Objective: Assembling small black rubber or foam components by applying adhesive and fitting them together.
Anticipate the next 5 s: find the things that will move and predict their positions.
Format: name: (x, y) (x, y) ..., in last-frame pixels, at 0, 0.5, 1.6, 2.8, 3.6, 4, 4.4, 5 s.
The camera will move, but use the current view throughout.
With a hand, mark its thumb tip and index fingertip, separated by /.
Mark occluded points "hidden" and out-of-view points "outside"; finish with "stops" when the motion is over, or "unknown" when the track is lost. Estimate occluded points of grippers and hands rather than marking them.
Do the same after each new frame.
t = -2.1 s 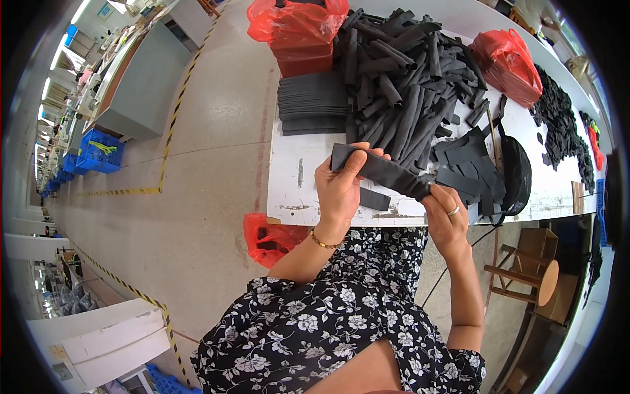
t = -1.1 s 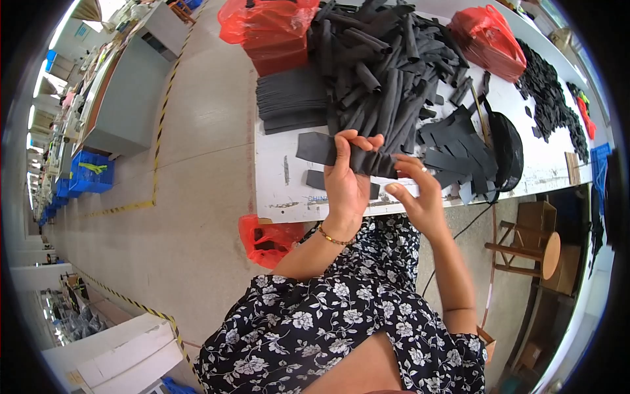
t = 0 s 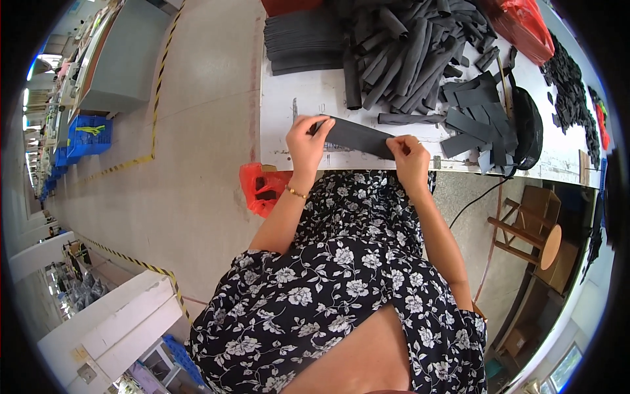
dark gray fabric sleeve: (409, 119) (419, 117) (372, 79) (346, 78) (373, 95) (370, 89) (380, 93) (377, 103)
flat black insert strip: (463, 143) (457, 143) (428, 119) (433, 121) (422, 142) hidden hidden hidden
left hand: (332, 122)/(326, 119) (409, 120)/(408, 116) (376, 90)/(379, 83) (394, 100)/(363, 75) (413, 97)/(424, 112) (414, 103)/(424, 115) (389, 74)/(407, 78) (408, 103)/(428, 106)
right hand: (388, 143)/(394, 143) (464, 130)/(469, 124) (413, 128)/(421, 117) (428, 138)/(432, 109) (411, 144)/(419, 127) (412, 147)/(420, 136) (433, 149)/(438, 141) (427, 147)/(431, 140)

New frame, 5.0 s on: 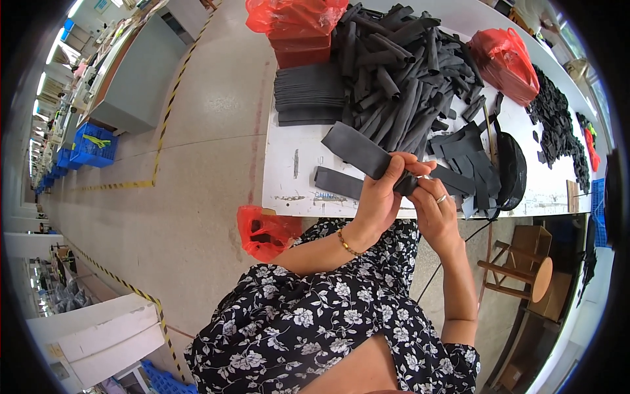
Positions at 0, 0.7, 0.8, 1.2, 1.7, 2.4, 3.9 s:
dark gray fabric sleeve: (369, 158) (376, 160) (370, 163) (358, 182) (352, 187) stops
dark gray fabric sleeve: hidden hidden hidden (351, 134) (351, 134) (346, 139) (369, 146)
flat black insert strip: hidden hidden hidden hidden hidden (444, 170) (420, 167)
left hand: (395, 157)/(412, 159) (361, 140)/(374, 134) (353, 143)/(362, 137) (329, 155)/(335, 154) (335, 148)/(327, 146) (338, 137)/(343, 144) (370, 139)/(377, 136)
right hand: (412, 196)/(414, 189) (417, 177)/(416, 174) (416, 180)/(416, 176) (394, 183)/(396, 185) (408, 186)/(411, 184) (449, 183)/(448, 179) (426, 182)/(418, 161)

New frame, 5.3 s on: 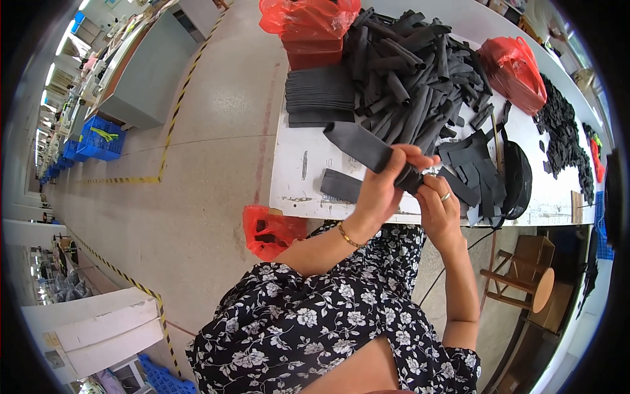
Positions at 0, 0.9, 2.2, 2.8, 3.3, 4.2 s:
dark gray fabric sleeve: (374, 155) (374, 144) (353, 191) (365, 187) stops
flat black insert strip: hidden hidden (457, 186) (457, 186) (452, 182) (421, 176)
left hand: (396, 151)/(416, 150) (380, 137)/(405, 129) (330, 175)/(325, 172) (345, 197)/(352, 173) (391, 140)/(385, 134) (394, 151)/(409, 148)
right hand: (415, 195)/(420, 189) (418, 180)/(421, 181) (382, 199)/(392, 196) (375, 207)/(385, 183) (454, 189)/(459, 183) (413, 188)/(424, 179)

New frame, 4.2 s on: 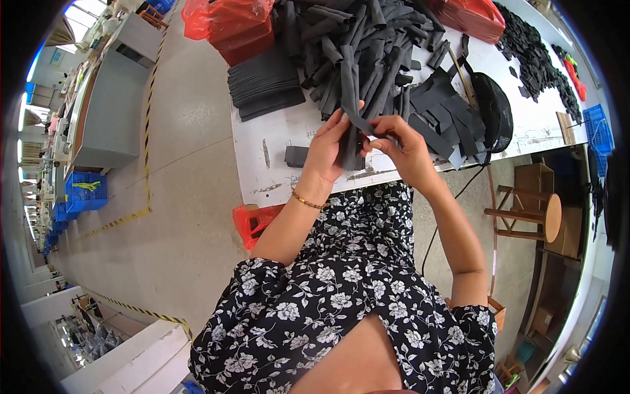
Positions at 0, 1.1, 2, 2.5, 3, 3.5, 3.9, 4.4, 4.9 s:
dark gray fabric sleeve: (349, 108) (343, 113) (328, 112) (321, 116) (314, 122) (315, 110) (343, 124) (314, 164) (317, 182)
flat black insert strip: (372, 130) (400, 147) (388, 157) hidden hidden hidden hidden hidden hidden
left hand: (342, 113)/(358, 105) (346, 110)/(346, 100) (364, 116)/(382, 109) (340, 102)/(355, 87) (350, 115)/(371, 106) (325, 99)/(353, 82) (302, 115)/(316, 98) (291, 149)/(291, 151) (292, 165)/(284, 165)
right hand: (373, 145)/(381, 132) (402, 158)/(395, 141) (382, 161)/(391, 142) (387, 155)/(393, 146) (386, 154)/(391, 149) (383, 135)/(390, 136) (391, 140)/(398, 135) (356, 170)/(357, 170) (358, 176)/(371, 172)

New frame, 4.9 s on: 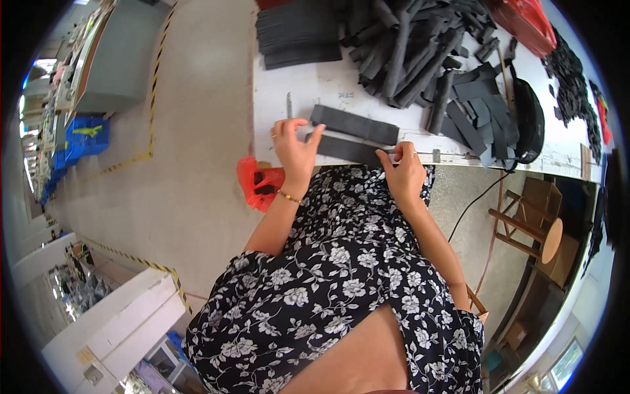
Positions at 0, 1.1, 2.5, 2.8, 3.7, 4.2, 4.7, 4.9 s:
dark gray fabric sleeve: hidden (378, 70) (383, 79) (383, 80) (386, 96) (358, 79) (368, 86) (379, 89)
flat black insert strip: (465, 126) (461, 139) (455, 130) (464, 133) (432, 131) (424, 127) (435, 132) hidden
left hand: (318, 125)/(308, 123) (380, 82)/(383, 71) (394, 77)/(395, 77) (402, 80)/(398, 78) (420, 91)/(435, 90) (402, 81)/(421, 82) (397, 76)/(417, 69) (412, 86)/(435, 81)
right hand: (387, 150)/(401, 149) (477, 128)/(477, 120) (441, 134)/(437, 114) (448, 136)/(444, 111) (422, 132)/(431, 120) (425, 142)/(436, 128) (430, 144)/(438, 131) (435, 145)/(440, 139)

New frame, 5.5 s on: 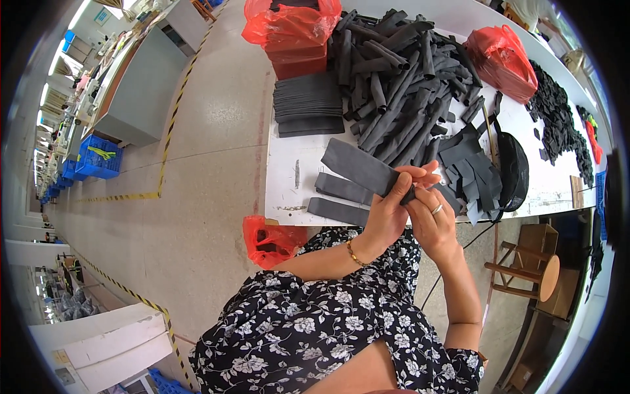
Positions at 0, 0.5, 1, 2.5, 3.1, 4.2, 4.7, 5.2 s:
dark gray fabric sleeve: (372, 172) (357, 155) (359, 163) (340, 214) (346, 213) stops
flat black insert strip: hidden hidden hidden (440, 193) (440, 193) (435, 200) (432, 208) (430, 206)
left hand: (404, 175)/(423, 172) (371, 145)/(398, 137) (367, 156)/(391, 146) (315, 200)/(308, 199) (401, 173)/(399, 174) (370, 153)/(375, 151) (381, 163)/(388, 159) (392, 157)/(394, 159)
right hand: (410, 205)/(411, 200) (407, 183)/(407, 185) (403, 186)/(410, 183) (371, 218)/(379, 215) (442, 200)/(445, 198) (426, 208)/(439, 204) (422, 222)/(433, 196) (423, 215)/(428, 197)

